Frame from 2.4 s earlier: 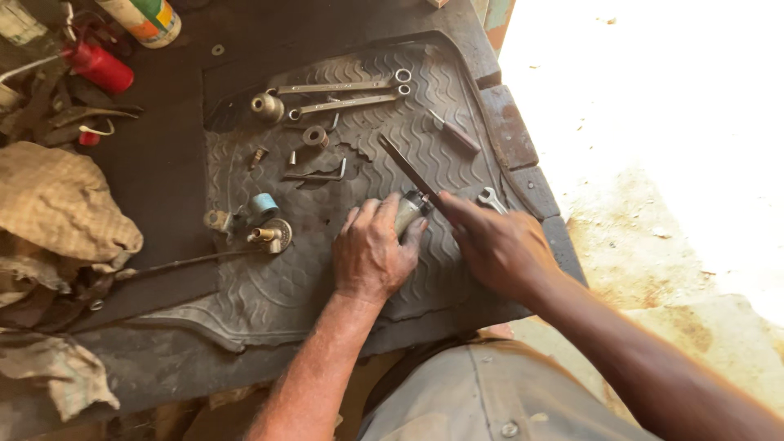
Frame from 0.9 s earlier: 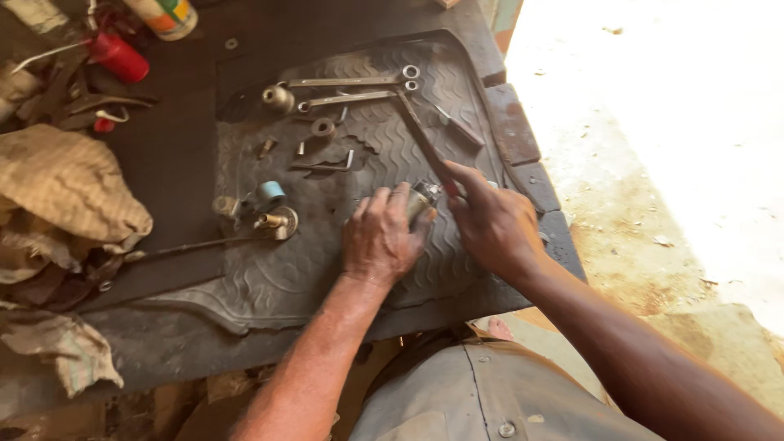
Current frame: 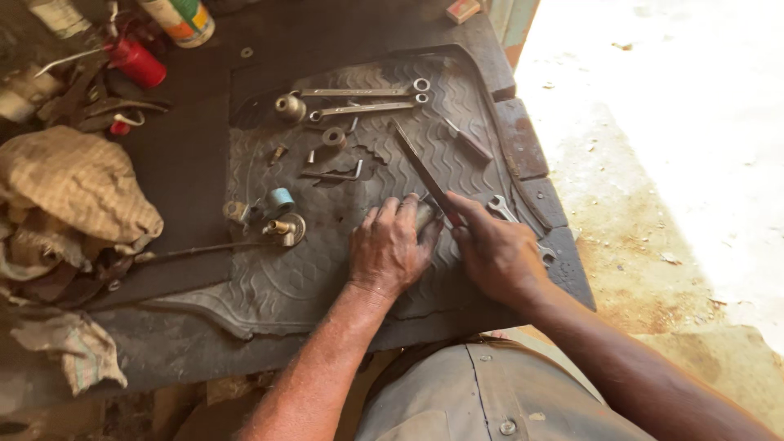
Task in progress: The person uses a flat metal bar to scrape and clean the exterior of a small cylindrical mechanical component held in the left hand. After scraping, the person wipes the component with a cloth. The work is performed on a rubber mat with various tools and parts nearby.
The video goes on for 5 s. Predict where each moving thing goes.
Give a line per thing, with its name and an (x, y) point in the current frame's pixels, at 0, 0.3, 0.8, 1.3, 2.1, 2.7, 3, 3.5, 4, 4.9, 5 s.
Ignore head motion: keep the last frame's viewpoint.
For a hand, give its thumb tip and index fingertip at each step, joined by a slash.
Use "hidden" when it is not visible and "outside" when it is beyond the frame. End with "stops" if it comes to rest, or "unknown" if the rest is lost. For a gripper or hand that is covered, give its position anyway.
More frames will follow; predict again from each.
cylindrical metal solenoid: (424, 214) (424, 210) (426, 212) (415, 212) (404, 200) (405, 203) (402, 205) (405, 205) (402, 207) (395, 207) (395, 207)
flat metal bar with red paint: (430, 183) (429, 170) (433, 171) (486, 141) (467, 149) (521, 125) (505, 137) (500, 143) (500, 143) (548, 139) (526, 152)
left hand: (441, 222)/(413, 197) (440, 221)/(415, 201) (438, 221)/(414, 195) (441, 232)/(403, 201) (408, 197)/(385, 194) (419, 220)/(395, 187) (415, 221)/(393, 187) (417, 221)/(395, 187) (414, 221)/(391, 188) stops
right hand: (457, 223)/(449, 184) (455, 215)/(450, 178) (455, 220)/(452, 184) (489, 208)/(501, 171) (480, 217)/(491, 176) (458, 172)/(477, 156) (440, 182)/(462, 158) (438, 184)/(452, 160) (436, 181)/(454, 160) (472, 157)/(493, 141) (456, 176)/(475, 159)

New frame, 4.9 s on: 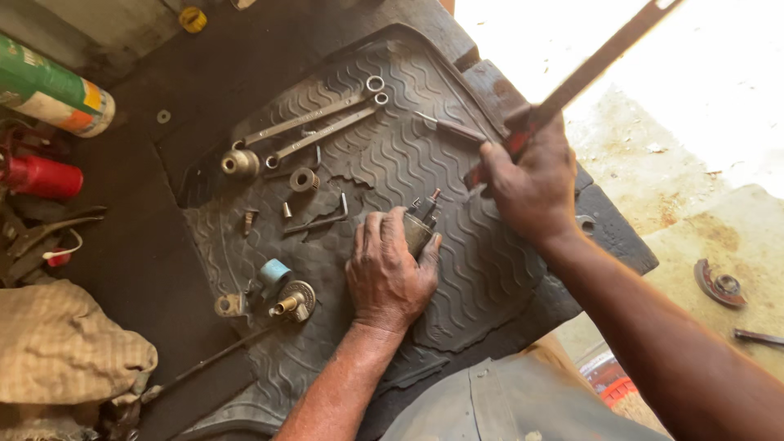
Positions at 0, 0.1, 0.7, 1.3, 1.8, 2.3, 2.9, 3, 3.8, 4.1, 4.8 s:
flat metal bar with red paint: (570, 91) (549, 115) (520, 120) (505, 114) (505, 102) (509, 107) (584, 85) (579, 105) (594, 148) (581, 126) (557, 116)
right hand: (484, 141)/(502, 114) (473, 169)/(489, 142) (456, 182)/(474, 153) (459, 162)/(476, 135) (457, 160)/(475, 131) (466, 153)/(483, 123) (502, 149)/(521, 118) (506, 174)/(520, 141) (512, 216)/(522, 174) (484, 186)/(495, 167) (458, 177)/(461, 161)

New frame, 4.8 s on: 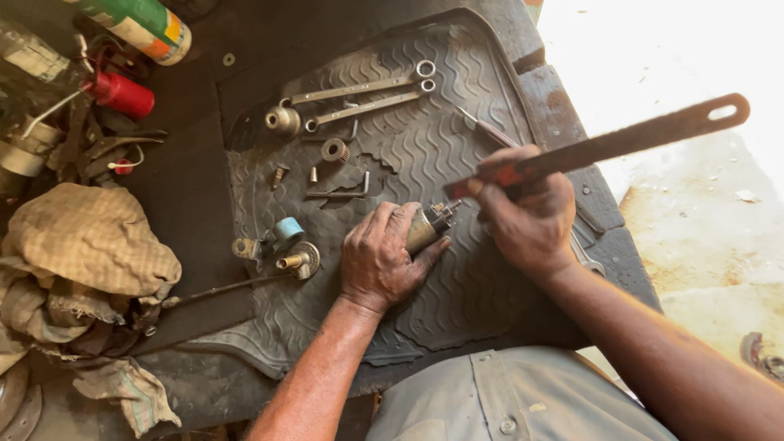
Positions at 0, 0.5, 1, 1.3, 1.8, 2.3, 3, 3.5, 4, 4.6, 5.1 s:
cylindrical metal solenoid: (425, 228) (423, 228) (424, 225) (422, 227) (423, 227) (417, 221) (427, 222) (415, 225) (405, 254) (410, 232) (462, 214)
flat metal bar with red paint: (597, 148) (564, 165) (554, 137) (558, 150) (568, 151) (553, 122) (467, 164) (449, 175) (451, 179) stops
large L-shaped hex key: (338, 195) (338, 195) (338, 195) (338, 195) (338, 195) (338, 195) (338, 195) (338, 195) (341, 191) (447, 156) (521, 244)
left hand: (447, 240)/(415, 205) (449, 240)/(416, 207) (448, 241)/(416, 208) (445, 240)/(415, 209) (447, 242)/(415, 211) (438, 235)/(403, 197) (438, 247)/(409, 209) (433, 246)/(397, 201) (429, 255)/(397, 224) (430, 237)/(406, 209) (476, 238)/(454, 196)
right hand: (475, 186)/(482, 171) (459, 201)/(464, 188) (457, 182)/(460, 171) (456, 194)/(460, 184) (462, 193)/(466, 180) (482, 182)/(482, 158) (499, 216)/(494, 199) (493, 215)/(488, 182) (364, 200)/(347, 180) (453, 155)/(442, 153) (532, 241)/(536, 229)

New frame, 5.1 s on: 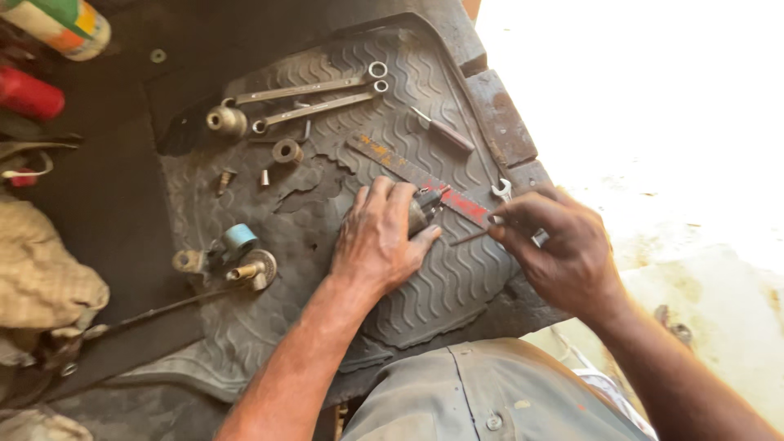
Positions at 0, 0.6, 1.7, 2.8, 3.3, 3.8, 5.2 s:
cylindrical metal solenoid: (421, 209) (424, 204) (427, 205) (425, 207) (347, 209) (353, 216) (356, 213)
large L-shaped hex key: (480, 234) (466, 166) (443, 198) (464, 165) (416, 244) (412, 251) (425, 239)
left hand: (436, 232)/(413, 191) (440, 226)/(413, 197) (438, 227)/(414, 196) (437, 225)/(416, 193) (388, 204)/(344, 189) (394, 209)/(353, 191) (394, 205)/(358, 200)
right hand: (492, 230)/(494, 218) (487, 150)/(472, 137) (465, 172)/(454, 160) (489, 146)/(474, 139) (437, 239)/(425, 232) (432, 235)/(428, 221) (428, 202)/(436, 175)

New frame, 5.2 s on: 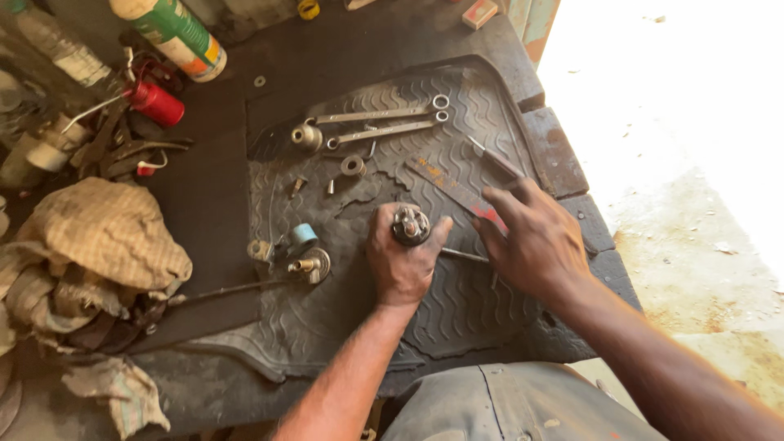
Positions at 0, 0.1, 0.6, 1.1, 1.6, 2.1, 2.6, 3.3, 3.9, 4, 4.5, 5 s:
cylindrical metal solenoid: (410, 227) (408, 223) (408, 222) (413, 223) (415, 226) (436, 222) stops
flat metal bar with red paint: (467, 200) (461, 194) (478, 195) (504, 214) (577, 176) (621, 168) (610, 181) (557, 182) (561, 182) (540, 189) (556, 180) (555, 188)
left hand: (446, 223)/(413, 215) (445, 217)/(415, 213) (442, 216)/(420, 211) (446, 220)/(421, 212) (446, 225)/(423, 215) (456, 245)/(423, 211) (466, 240)/(429, 209) (459, 239)/(436, 213) stops
right hand: (479, 224)/(489, 201) (471, 217)/(485, 204) (477, 208)/(473, 188) (490, 268)/(490, 251) (475, 218)/(479, 205) (498, 201)/(501, 187) (500, 213)/(502, 202) (476, 219)/(477, 209) (478, 213)/(481, 206) (472, 217)/(476, 209) (475, 217)/(476, 210) (475, 214)/(480, 205)

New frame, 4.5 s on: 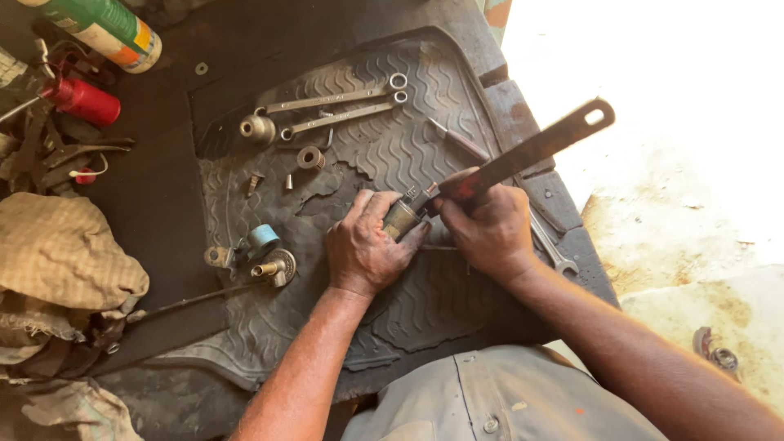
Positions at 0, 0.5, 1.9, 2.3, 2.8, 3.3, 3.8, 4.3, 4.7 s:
cylindrical metal solenoid: (403, 217) (402, 215) (402, 207) (402, 197) (399, 188) stops
flat metal bar with red paint: (519, 159) (518, 168) (566, 177) (553, 182) (545, 193) (542, 191) (537, 192) (518, 198) (525, 185)
left hand: (426, 224)/(400, 201) (425, 223)/(399, 199) (419, 214)/(395, 191) (416, 199)/(388, 191) (408, 187)/(392, 181) (407, 184)/(395, 179) (401, 182)/(394, 181) stops
right hand: (442, 202)/(442, 195) (440, 199)/(445, 189) (459, 193)/(463, 174) (451, 199)/(452, 178) (443, 196)/(443, 179) (443, 179)/(444, 166) (441, 185)/(440, 175) (435, 192)/(434, 182) (436, 182)/(434, 174)

